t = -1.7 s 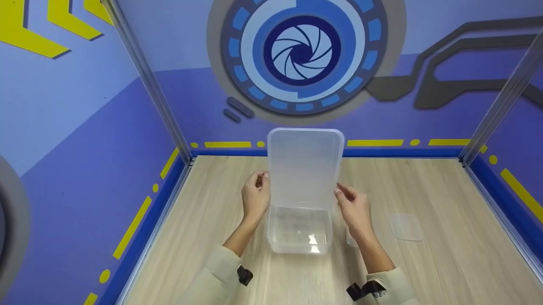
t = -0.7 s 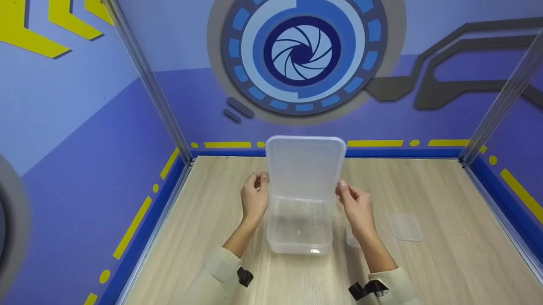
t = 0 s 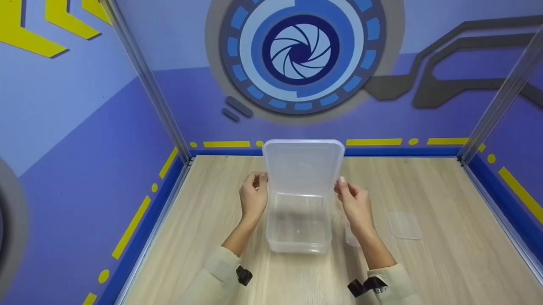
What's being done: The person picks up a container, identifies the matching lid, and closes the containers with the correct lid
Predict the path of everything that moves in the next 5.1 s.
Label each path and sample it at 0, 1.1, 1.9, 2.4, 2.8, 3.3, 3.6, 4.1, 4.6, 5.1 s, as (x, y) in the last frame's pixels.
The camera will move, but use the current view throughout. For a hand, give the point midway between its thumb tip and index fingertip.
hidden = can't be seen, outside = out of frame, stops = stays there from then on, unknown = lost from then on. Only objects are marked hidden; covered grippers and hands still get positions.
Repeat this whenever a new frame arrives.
large translucent rectangular lid: (302, 169) (301, 170) (302, 172) (301, 175) (301, 176) (302, 177) (302, 178) (304, 181) stops
left hand: (269, 179) (267, 178) (268, 181) (269, 181) (270, 183) (271, 184) (271, 182) (273, 186) stops

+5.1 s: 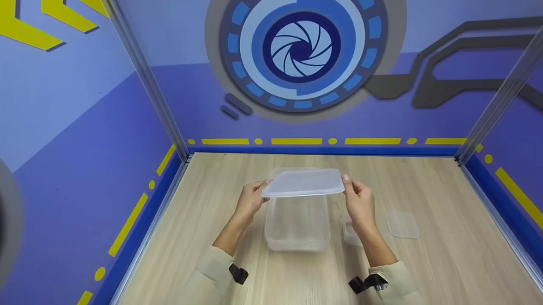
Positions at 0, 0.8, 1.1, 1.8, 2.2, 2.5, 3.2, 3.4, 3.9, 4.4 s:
large translucent rectangular lid: (305, 182) (304, 185) (304, 188) (304, 192) (305, 194) (304, 193) (304, 191) (301, 192) (297, 193) (296, 195)
right hand: (344, 181) (343, 183) (343, 184) (341, 186) (341, 189) (340, 191) (340, 189) (337, 190) (332, 190) (330, 194)

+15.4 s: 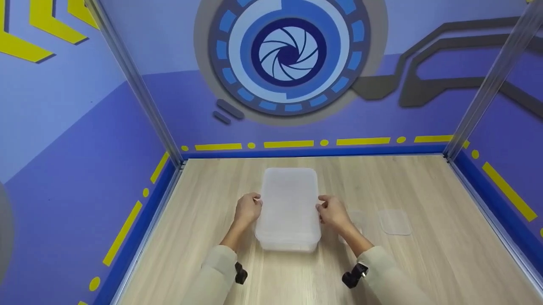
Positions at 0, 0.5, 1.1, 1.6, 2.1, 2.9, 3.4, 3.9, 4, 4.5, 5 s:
left hand: (264, 202) (264, 202) (265, 200) (279, 190) (297, 188) (309, 189) (321, 189) (336, 191) (339, 191) (346, 191) (352, 185)
right hand: (321, 205) (320, 205) (320, 204) (320, 200) (321, 195) (333, 188) (345, 187) (359, 188) (362, 188) (371, 188) (376, 187)

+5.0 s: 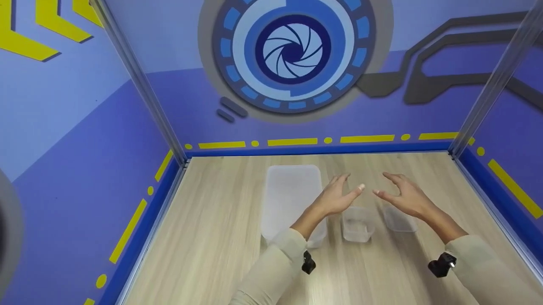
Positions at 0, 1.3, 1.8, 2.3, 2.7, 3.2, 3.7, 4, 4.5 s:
left hand: (358, 182) (381, 181) (388, 185) (393, 191) (397, 198) (395, 204) (395, 206) (394, 206) (391, 199)
right hand: (382, 184) (401, 182) (405, 185) (410, 192) (412, 198) (412, 201) (411, 202) (411, 202) (416, 193)

